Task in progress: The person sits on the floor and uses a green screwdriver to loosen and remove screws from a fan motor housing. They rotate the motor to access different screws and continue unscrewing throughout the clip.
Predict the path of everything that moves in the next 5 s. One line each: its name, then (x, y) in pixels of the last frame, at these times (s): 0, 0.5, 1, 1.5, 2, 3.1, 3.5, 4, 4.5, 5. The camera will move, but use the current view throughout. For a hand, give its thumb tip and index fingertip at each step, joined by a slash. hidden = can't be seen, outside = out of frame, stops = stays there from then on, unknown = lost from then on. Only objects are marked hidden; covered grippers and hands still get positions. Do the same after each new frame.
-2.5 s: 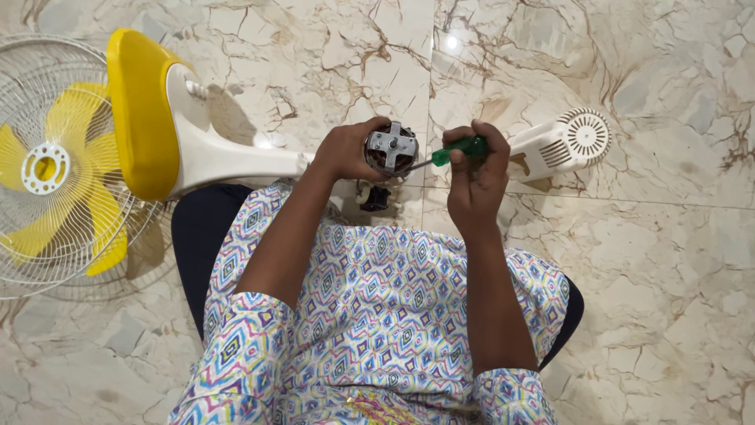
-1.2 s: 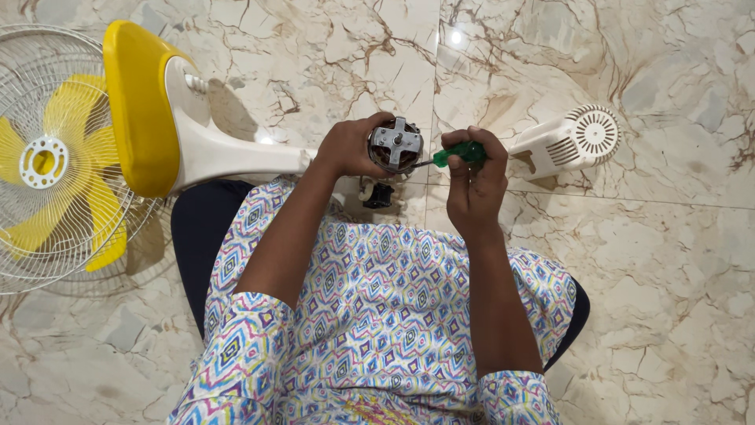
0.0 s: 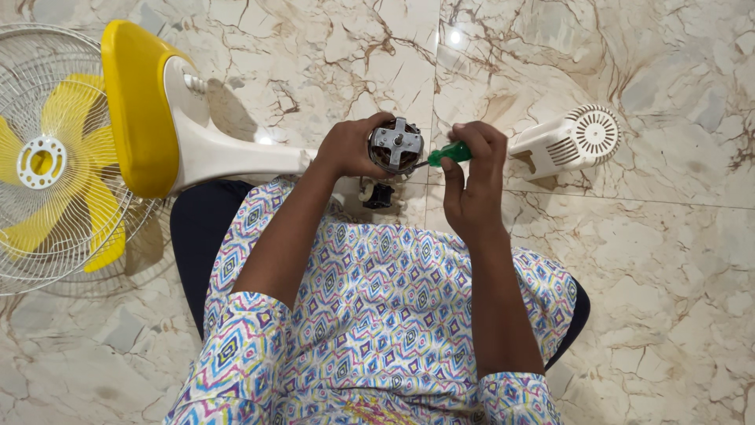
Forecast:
green-handled screwdriver: (445, 156) (439, 161) (442, 168) (445, 159) (440, 153) (430, 155) (426, 160) (412, 165) (419, 153) (427, 155)
right hand: (447, 155)/(457, 129) (446, 164)/(443, 148) (426, 182)/(467, 170) (479, 148)/(464, 141) (473, 146)/(456, 132) (441, 148)/(435, 132) (456, 145)/(437, 142) (417, 152)/(417, 145) (426, 154)/(423, 131) (436, 151)/(433, 137)

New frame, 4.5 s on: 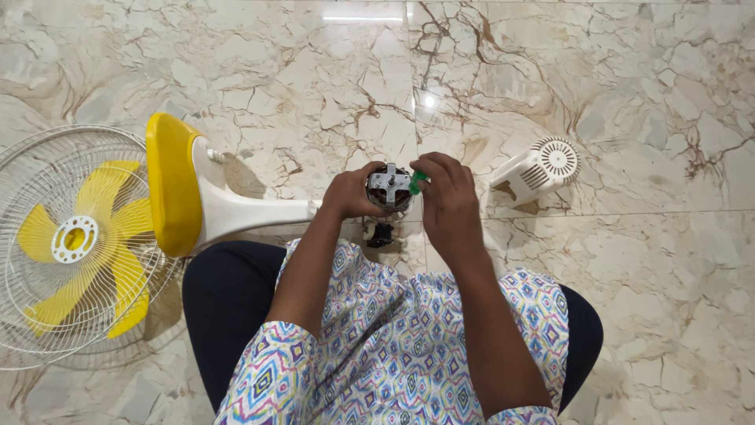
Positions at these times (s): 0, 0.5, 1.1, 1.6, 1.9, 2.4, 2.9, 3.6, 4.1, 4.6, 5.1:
green-handled screwdriver: (416, 183) (422, 185) (427, 185) (429, 190) (433, 184) stops
right hand: (422, 183)/(416, 164) (430, 181)/(426, 169) (435, 183)/(436, 170) (423, 193)/(435, 178) (445, 184)/(447, 166) (441, 181)/(450, 167) (441, 181)/(449, 171) (437, 184)/(444, 176) (423, 191)/(436, 184) (441, 181)/(447, 166) (445, 180)/(445, 163)

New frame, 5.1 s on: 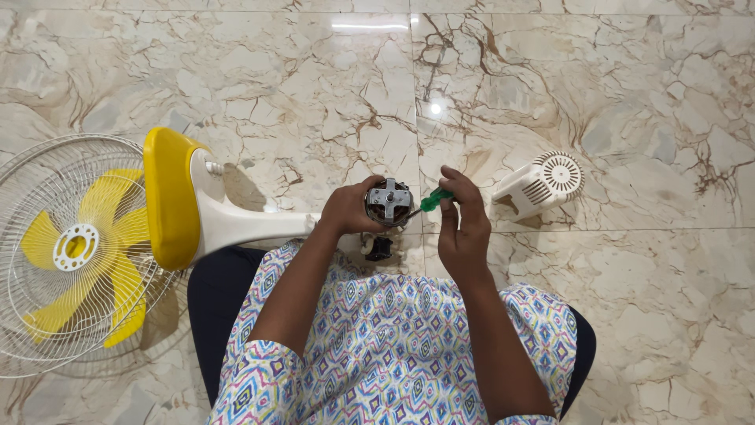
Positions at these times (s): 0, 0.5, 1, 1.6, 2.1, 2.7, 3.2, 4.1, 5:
right hand: (444, 199)/(443, 182) (440, 202)/(446, 184) (439, 200)/(440, 188) (423, 211)/(441, 202) (437, 203)/(447, 193) (428, 209)/(444, 207) (422, 210)/(438, 196) (434, 206)/(442, 188) (444, 206)/(441, 193)

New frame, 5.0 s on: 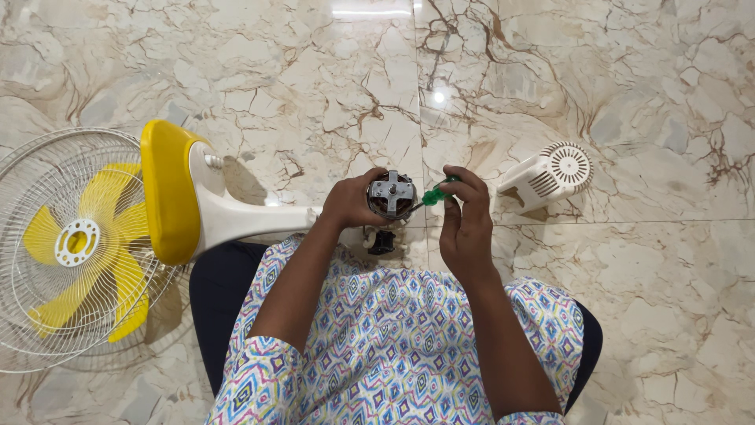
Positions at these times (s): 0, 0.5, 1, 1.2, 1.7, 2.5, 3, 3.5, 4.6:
right hand: (447, 199)/(445, 185) (451, 196)/(448, 190) (434, 200)/(444, 191) (444, 194)/(449, 184) (432, 198)/(451, 192) (443, 198)/(447, 191) (424, 205)/(447, 203) (448, 199)/(448, 182) (435, 206)/(444, 194)

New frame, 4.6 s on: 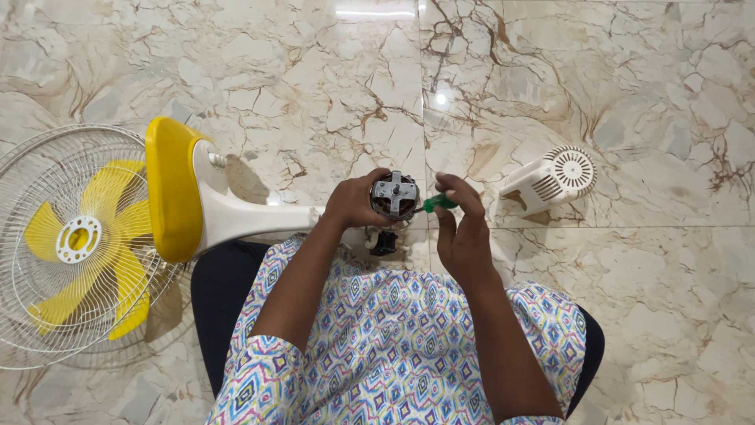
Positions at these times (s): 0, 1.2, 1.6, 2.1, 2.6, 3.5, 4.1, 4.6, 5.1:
right hand: (438, 205)/(449, 193) (440, 199)/(443, 182) (433, 205)/(444, 192) (447, 199)/(451, 178) (445, 198)/(448, 185) (447, 194)/(447, 177) (408, 219)/(424, 214) (411, 211)/(419, 210) (411, 212)/(420, 211)

